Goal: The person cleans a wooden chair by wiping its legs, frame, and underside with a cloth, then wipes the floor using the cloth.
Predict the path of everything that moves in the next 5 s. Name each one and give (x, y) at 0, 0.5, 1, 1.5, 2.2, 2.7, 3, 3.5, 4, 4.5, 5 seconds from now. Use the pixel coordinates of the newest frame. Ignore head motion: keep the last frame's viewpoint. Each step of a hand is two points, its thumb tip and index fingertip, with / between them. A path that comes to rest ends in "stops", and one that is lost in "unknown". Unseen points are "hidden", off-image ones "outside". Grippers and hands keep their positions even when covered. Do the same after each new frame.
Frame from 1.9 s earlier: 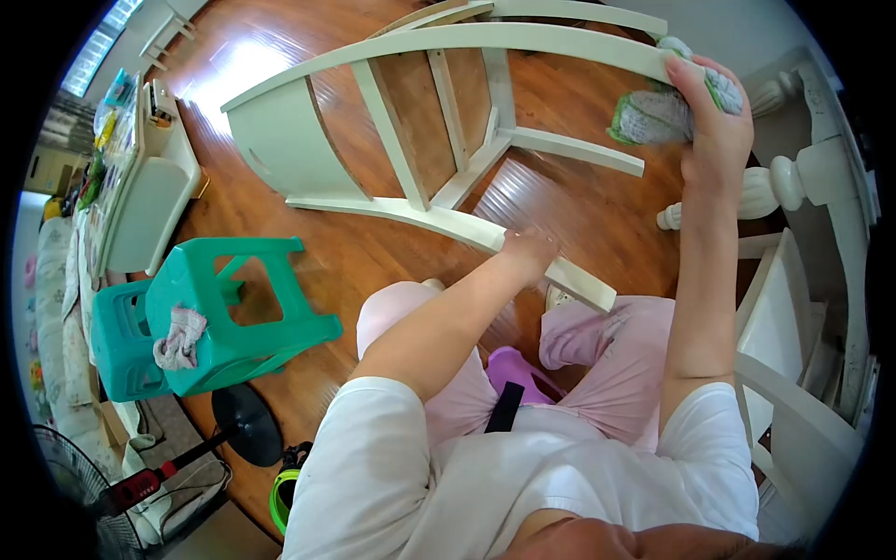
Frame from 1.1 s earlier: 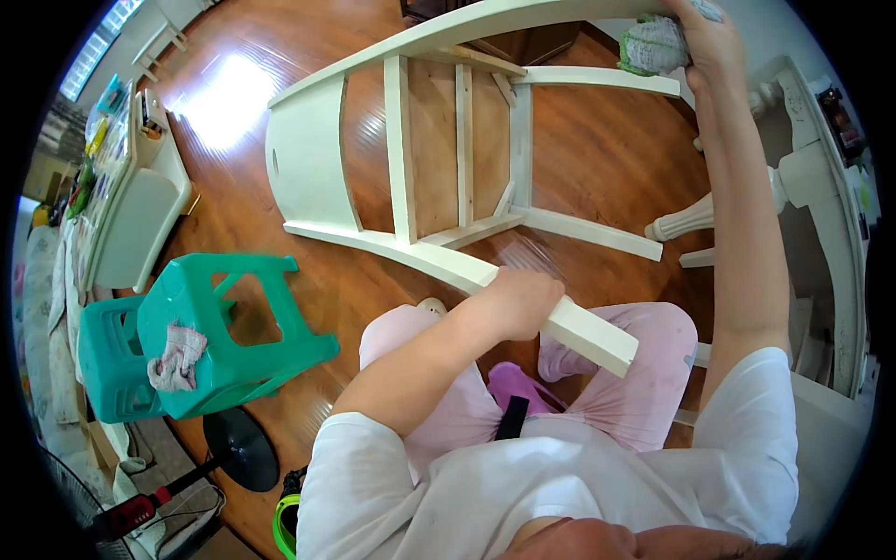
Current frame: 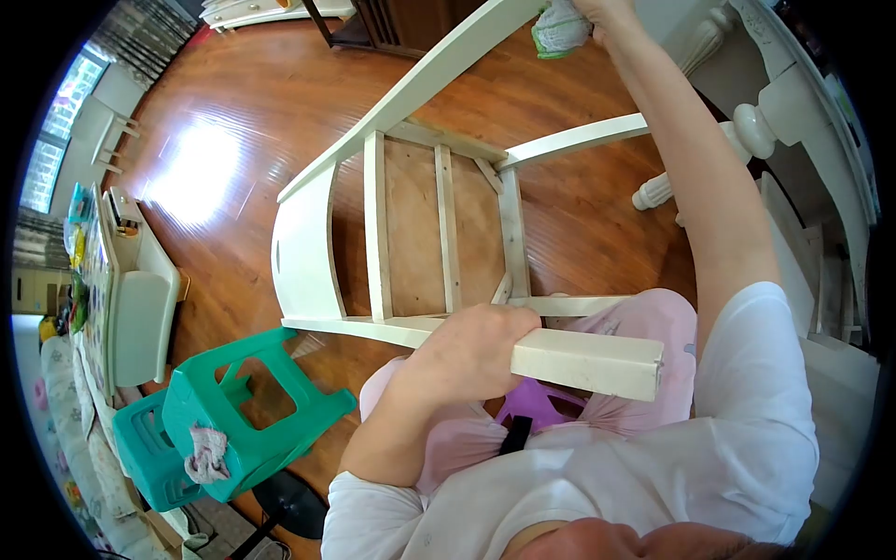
white wooden chair: (434, 227) (434, 225) (446, 220) (462, 239) (465, 241) (459, 241) (459, 234) (439, 242) (420, 251) (420, 251) (430, 249)
grey cloth with green trim: (561, 28) (551, 30) (629, 208) (653, 231) (668, 231) (651, 228) (639, 222) (615, 219) (598, 225) (549, 241) (472, 222)
left hand: (519, 366)/(529, 344) (522, 346)/(527, 319) (526, 337)/(528, 310) (516, 337)/(479, 312) (523, 322)/(483, 317) (535, 329)/(484, 314) (534, 332)/(491, 322) (482, 371)/(460, 315) (316, 357)/(375, 320) (317, 284)/(349, 280) (398, 226)/(392, 225)
right hand: outside outside (650, 168)/(641, 163) (678, 204)/(666, 196) (696, 206)/(683, 199) (679, 199)/(667, 193) (666, 192)/(652, 187) (635, 187)/(620, 180) (616, 192)/(595, 186) (550, 200)/(537, 194) (453, 206)/(453, 188)

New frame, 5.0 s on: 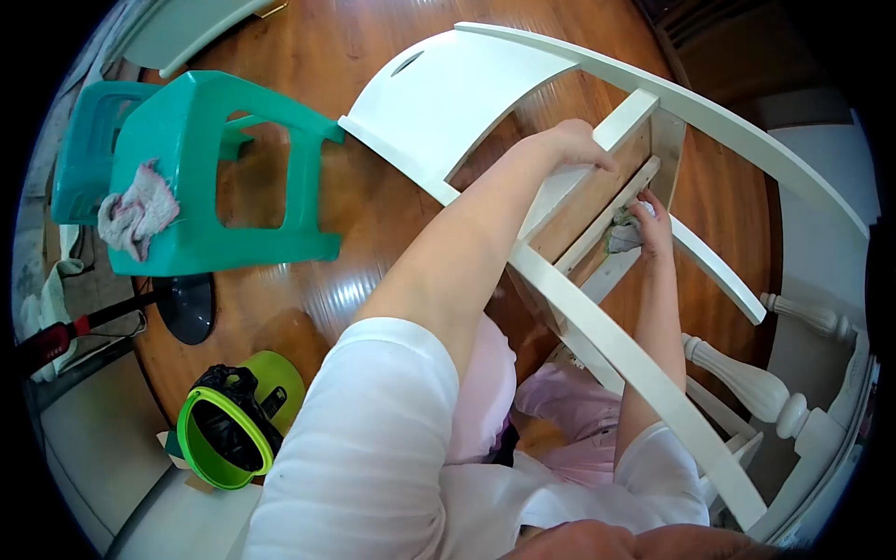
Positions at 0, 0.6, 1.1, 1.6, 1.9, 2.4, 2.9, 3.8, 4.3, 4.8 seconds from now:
white wooden chair: (585, 213) (587, 209) (586, 210) (587, 211) (585, 213) (588, 210) (585, 213) (589, 212) (592, 213) (606, 222)
grey cloth with green trim: (626, 230) (625, 227) (625, 228) (628, 228) (628, 227) (630, 222) (626, 227) (615, 251) (614, 254) (671, 344)
left hand: (603, 174)/(586, 161) (608, 106)/(618, 138) (601, 114)/(608, 146) (611, 134)/(614, 158) unknown
right hand: (632, 204)/(638, 189) (633, 201)/(641, 189) (632, 202)/(639, 190) (634, 203)/(646, 186) (629, 202)/(644, 181) (629, 200)/(643, 179) (628, 204)/(644, 184) (617, 230)/(629, 204) (614, 234)/(628, 212) (674, 328)/(678, 308)

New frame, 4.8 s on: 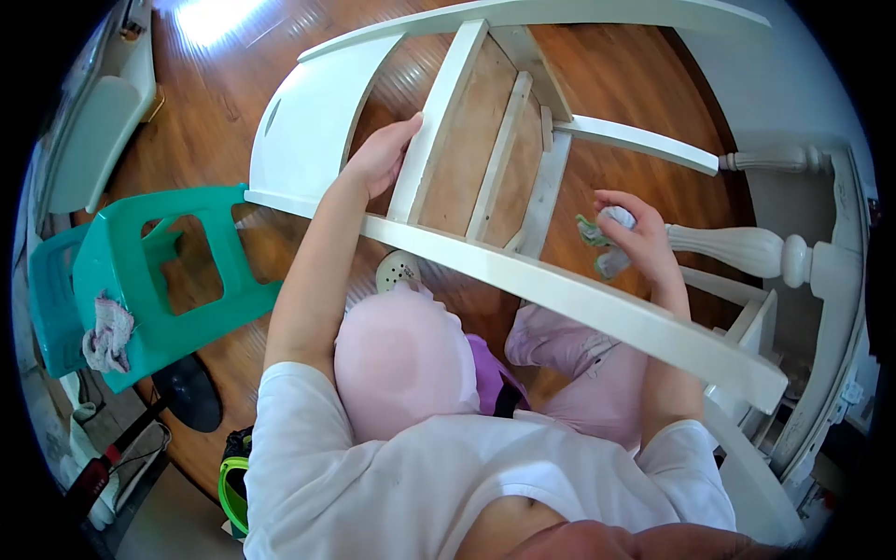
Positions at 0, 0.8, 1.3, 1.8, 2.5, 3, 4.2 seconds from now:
white wooden chair: (483, 151) (567, 190) (546, 168) (552, 167) (573, 176) (545, 163) (556, 165)
grey cloth with green trim: (608, 238) (630, 251) (644, 260) (639, 258) (642, 255) (637, 255) (647, 249)
left hand: (422, 117)/(442, 129) (511, 144)/(459, 128) (432, 131)/(420, 150) (436, 139)/(423, 150) (489, 142)/(471, 144) (440, 150)/(427, 149) (460, 121)/(416, 93)
right hand: (602, 220)/(599, 199) (645, 284)/(648, 255) (640, 273)/(645, 246) (639, 266)/(641, 256) (641, 264)/(644, 254) (637, 263)/(640, 251) (645, 267)/(645, 243)

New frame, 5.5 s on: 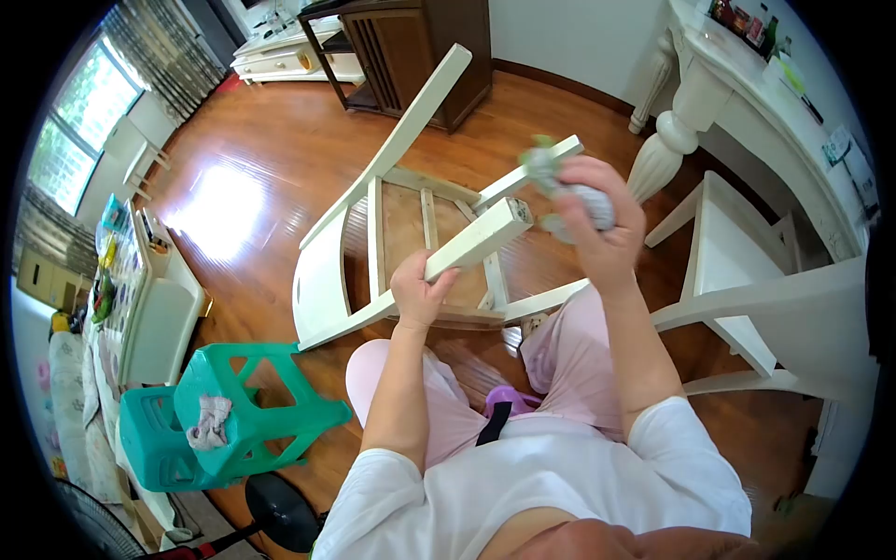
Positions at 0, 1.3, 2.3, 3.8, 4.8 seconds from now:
white wooden chair: (423, 245) (423, 237) (413, 247) (425, 238) (388, 253)
grey cloth with green trim: (571, 199) (513, 215) (567, 221) (538, 251) (481, 293)
left hand: (460, 270)/(440, 264) (458, 269)/(440, 262) (459, 268)/(439, 262) (457, 269)/(441, 262) (413, 254)/(433, 254)
right hand: (557, 195)/(562, 180) (522, 208)/(521, 192) (562, 213)/(565, 197) (558, 244)/(555, 231) (484, 306)/(477, 306)

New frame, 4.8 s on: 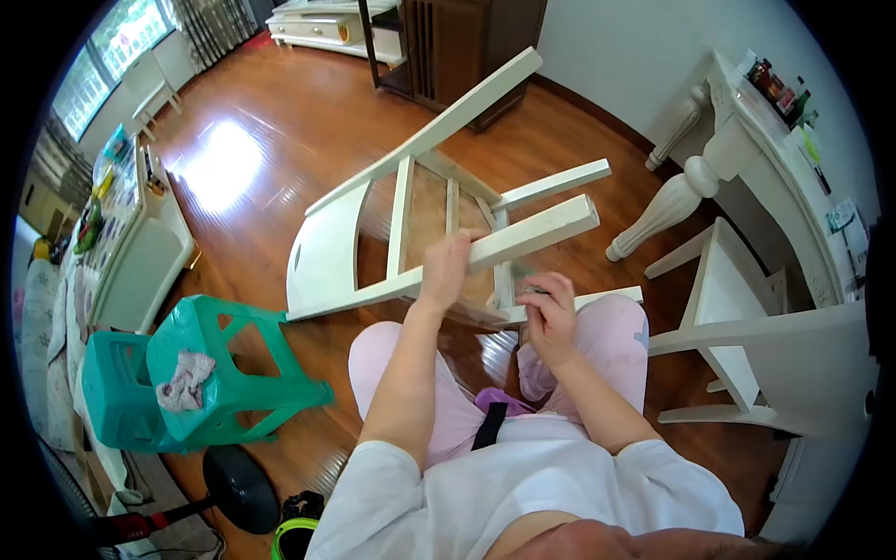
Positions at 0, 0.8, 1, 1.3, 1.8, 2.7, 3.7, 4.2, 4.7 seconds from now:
white wooden chair: (437, 227) (420, 240) (424, 236) (416, 236) (415, 234) (402, 248) (397, 249) (401, 246) (409, 249)
grey cloth with green trim: (524, 284) (553, 232) (556, 233) (533, 245) (482, 258) (503, 262) (472, 301) (465, 275) (565, 322)
left hand: (466, 233)/(480, 238) (553, 249)/(545, 202) (552, 253)/(553, 212) (531, 258)/(531, 224) (491, 270)/(485, 240) (508, 275)/(498, 242) (454, 297)/(437, 285) (454, 270)/(438, 271) (563, 336)/(555, 291)
right hand: (524, 298)/(519, 296) (575, 233)/(590, 188) (566, 237)/(574, 193) (557, 235)/(570, 194) (558, 234)/(570, 195) (557, 235)/(575, 196) (557, 234)/(576, 194) (555, 232)/(573, 193) (575, 300)/(549, 284)

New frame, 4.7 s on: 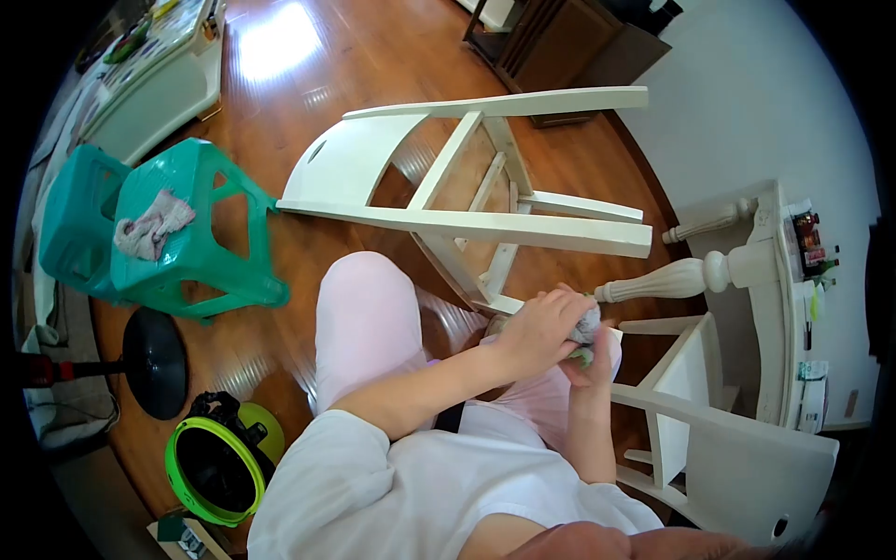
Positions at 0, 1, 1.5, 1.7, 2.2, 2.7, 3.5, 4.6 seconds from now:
white wooden chair: (465, 193) (478, 185) (495, 189) (509, 198) (526, 201) (520, 200) (510, 192) (530, 205)
grey cloth with green trim: (584, 330) (601, 239) (702, 269) (652, 235) (678, 253) (644, 270) (571, 227) (658, 262)
left hand: (574, 342)/(591, 299) (509, 249)/(497, 227) (512, 252)/(498, 229) (513, 251)/(498, 230) (513, 249)/(500, 225) (513, 249)/(498, 228) (503, 248)/(504, 224) (498, 203)/(495, 219)
right hand: (595, 315)/(575, 290) (618, 257)/(620, 222) (697, 280)/(706, 270) (654, 243)/(655, 226) (678, 267)/(681, 251) (646, 276)/(646, 268) (563, 252)/(577, 239) (665, 273)/(654, 249)

